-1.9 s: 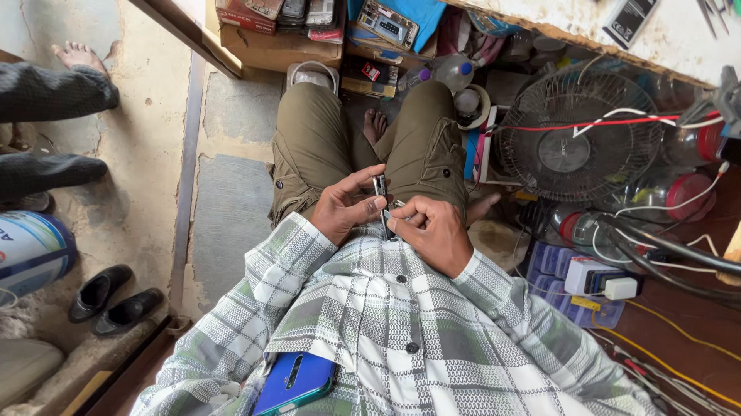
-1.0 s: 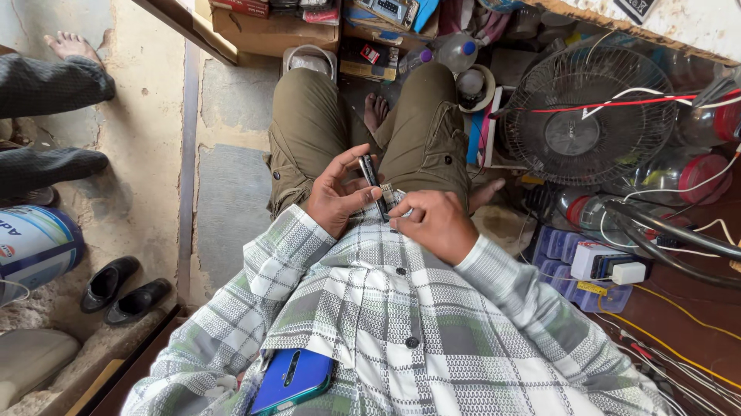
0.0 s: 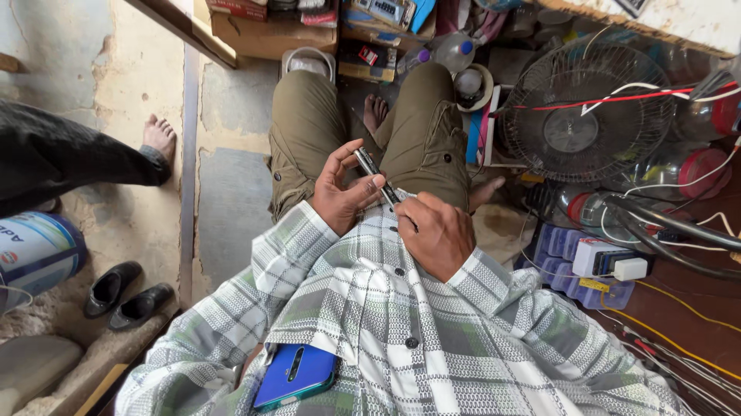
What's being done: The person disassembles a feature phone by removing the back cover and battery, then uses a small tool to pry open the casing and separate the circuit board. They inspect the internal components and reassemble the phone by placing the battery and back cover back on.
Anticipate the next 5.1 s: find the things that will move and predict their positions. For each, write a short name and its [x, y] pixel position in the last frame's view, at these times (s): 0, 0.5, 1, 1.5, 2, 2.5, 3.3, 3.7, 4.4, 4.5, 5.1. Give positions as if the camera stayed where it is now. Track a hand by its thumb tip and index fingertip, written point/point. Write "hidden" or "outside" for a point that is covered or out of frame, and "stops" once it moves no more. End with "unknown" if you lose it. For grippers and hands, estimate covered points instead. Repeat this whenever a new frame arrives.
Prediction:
black phone front housing with keypad: [376, 179] [384, 140] [386, 107] [398, 97] [395, 98] [358, 103] [355, 100] [377, 84] [390, 126] [395, 129] [404, 130]
teal phone circuit board: hidden [389, 146] [392, 113] [402, 103] [395, 98] [358, 103] [355, 100] [380, 84] [390, 126] [395, 129] [404, 130]
black phone rear frame: [380, 178] [385, 138] [387, 104] [397, 94] [432, 72] [435, 20] outside stops
left hand: [377, 182]/[359, 143] [368, 147]/[367, 84] [370, 127]/[360, 54] [376, 115]/[371, 45] [375, 107]/[370, 34] [336, 108]/[330, 26] [326, 96]/[328, 31] [374, 120]/[368, 38] [391, 134]/[386, 78] [395, 135]/[390, 74] [405, 136]/[402, 72]
right hand: [405, 213]/[402, 211] [402, 197]/[426, 160] [403, 164]/[407, 134] [416, 149]/[418, 111] [487, 96]/[455, 99] [495, 44]/[459, 49] outside outside [701, 345]/[714, 237] [649, 96]/[708, 23] outside

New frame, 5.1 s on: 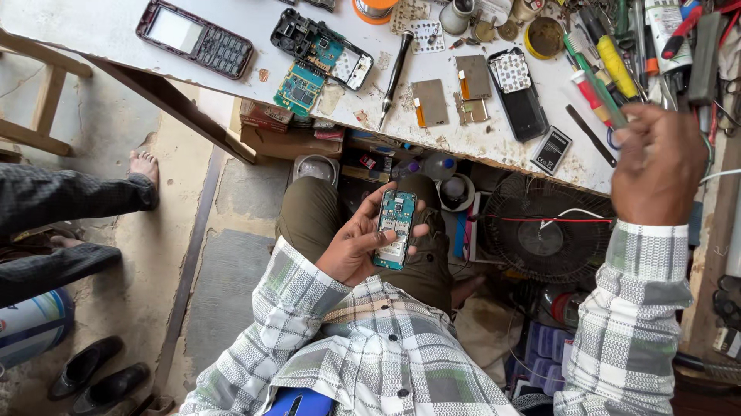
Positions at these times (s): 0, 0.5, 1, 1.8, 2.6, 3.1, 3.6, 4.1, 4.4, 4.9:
black phone front housing with keypad: [394, 229] [400, 231] [400, 229] [401, 225] [405, 244] stops
teal phone circuit board: [394, 229] [400, 231] [401, 227] [402, 222] [405, 244] stops
metal tweezers: [607, 101] [462, 205] [427, 216] [426, 216] [488, 214] [443, 230] [446, 227] [440, 229] stops
left hand: [394, 234]/[394, 182] [400, 244]/[402, 188] [405, 244]/[407, 191] [403, 247]/[408, 194] [399, 232]/[407, 195] [398, 236]/[403, 198] [388, 231]/[404, 202] [393, 230]/[408, 202] stops
right hand: [630, 134]/[637, 131] [455, 234]/[450, 224] [400, 227]/[407, 216] [401, 227]/[410, 222] [463, 229]/[464, 210] [425, 233]/[425, 224] [425, 231]/[427, 222] [423, 231]/[425, 222] stops

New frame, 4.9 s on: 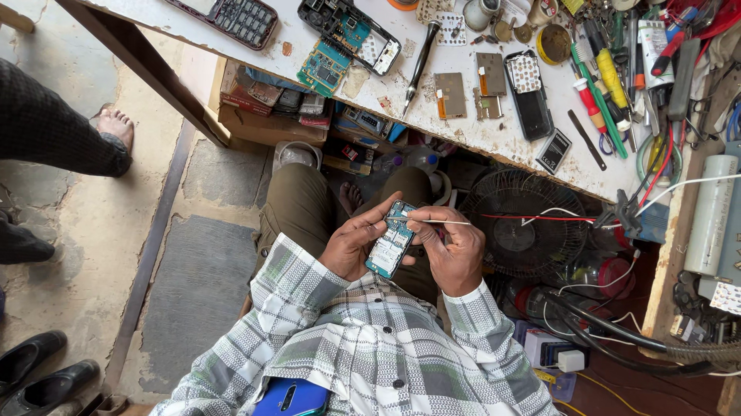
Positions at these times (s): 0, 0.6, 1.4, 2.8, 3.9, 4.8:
black phone front housing with keypad: [391, 239] [388, 240] [387, 238] [372, 216] stops
teal phone circuit board: [391, 239] [388, 240] [387, 238] [371, 216] [410, 216] [393, 211]
metal tweezers: [430, 221] [425, 221] [431, 216] [407, 230] [440, 224] [445, 236]
left hand: [381, 222]/[400, 196] [376, 221]/[401, 198] [373, 219]/[400, 197] [350, 192]/[362, 170] [369, 202]/[371, 167] [378, 214]/[372, 164]
right hand: [411, 223]/[411, 214] [408, 225]/[409, 213] [414, 221]/[416, 212] [381, 239]/[385, 236] [424, 236]/[416, 228] [415, 248]/[420, 237]

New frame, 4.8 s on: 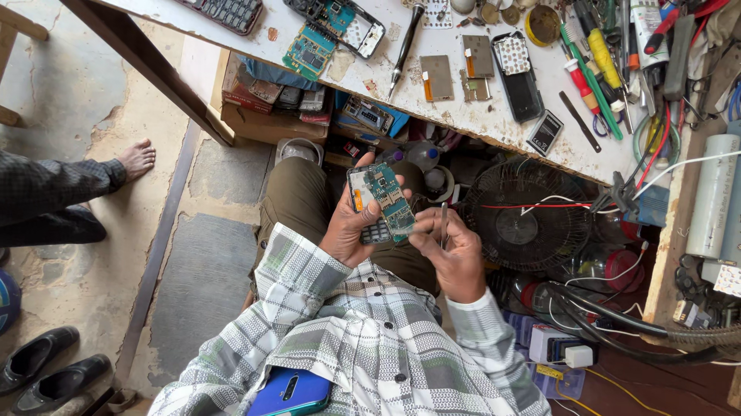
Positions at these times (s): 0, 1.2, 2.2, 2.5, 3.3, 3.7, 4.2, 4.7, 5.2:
teal phone circuit board: [390, 202] [391, 211] [394, 208] [392, 204] [402, 204] [409, 212] [408, 212] [408, 212] [422, 212]
metal tweezers: [443, 226] [583, 147] [579, 123] [587, 134] stops
small metal shield plate: [424, 226] [546, 122] [549, 72] stops
left hand: [375, 205]/[370, 156] [375, 206]/[384, 162] [379, 199]/[387, 162] [377, 202]/[382, 158] [379, 198]/[371, 157] [389, 204]/[371, 159] [387, 203]/[368, 159] [387, 203]/[367, 160] [382, 216]/[380, 163]
right hand: [413, 239]/[418, 229] [551, 140]/[563, 131] [587, 142]/[594, 124] [463, 205]/[484, 186] [416, 232]/[415, 209] [432, 233]/[410, 217] [431, 235]/[406, 217] [432, 233]/[404, 222] [443, 237]/[418, 220]

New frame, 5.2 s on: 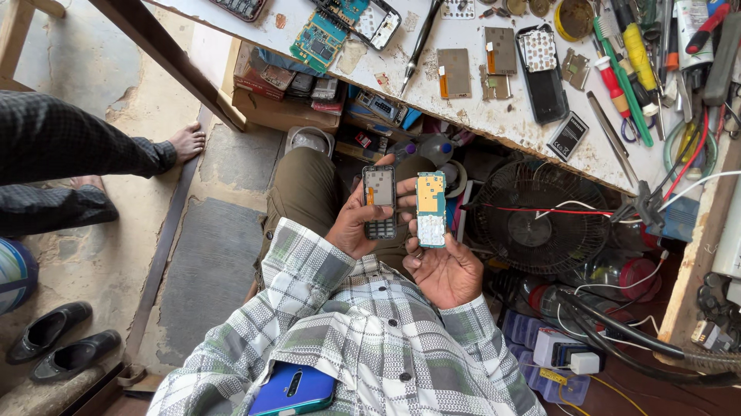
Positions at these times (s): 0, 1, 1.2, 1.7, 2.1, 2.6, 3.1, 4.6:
teal phone circuit board: [431, 209] [423, 207] [417, 209] [417, 210] [418, 211] [416, 212] [416, 209] [426, 208]
left hand: [389, 212]/[391, 157] [370, 177]/[388, 154] [385, 195]/[382, 161] [377, 198]/[385, 167] [372, 200]/[390, 169] [368, 198]/[390, 170] [377, 212]/[390, 164] [377, 201]/[375, 156]
right hand: [452, 236]/[427, 217] [414, 241]/[430, 220] [406, 242]/[424, 221] [405, 243]/[425, 222] [405, 246]/[425, 223] [403, 248]/[423, 225] [404, 244]/[423, 220] [445, 228]/[433, 211]

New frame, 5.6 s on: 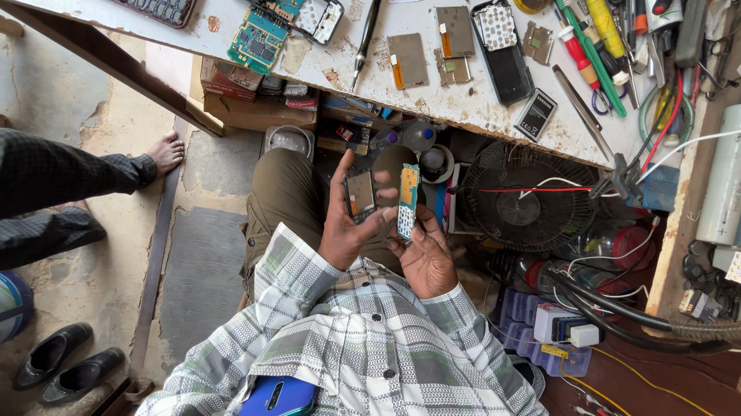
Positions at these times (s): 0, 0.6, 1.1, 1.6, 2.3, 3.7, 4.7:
black phone front housing with keypad: [360, 196] [376, 213] [380, 210] [378, 212] [377, 211] [368, 219] [360, 222]
teal phone circuit board: [408, 202] [403, 204] [404, 205] [404, 202] [403, 206] [403, 208] [469, 268]
left hand: [388, 212]/[349, 154] [399, 238]/[371, 165] [405, 239]/[377, 164] [404, 237]/[380, 169] [394, 231]/[378, 169] [390, 214]/[378, 170] [376, 214]/[366, 175]
right hand: [417, 229]/[413, 203] [411, 226]/[408, 203] [415, 226]/[409, 203] [415, 226]/[413, 199] [409, 235]/[415, 200] [411, 242]/[426, 215] [448, 270]/[441, 270]

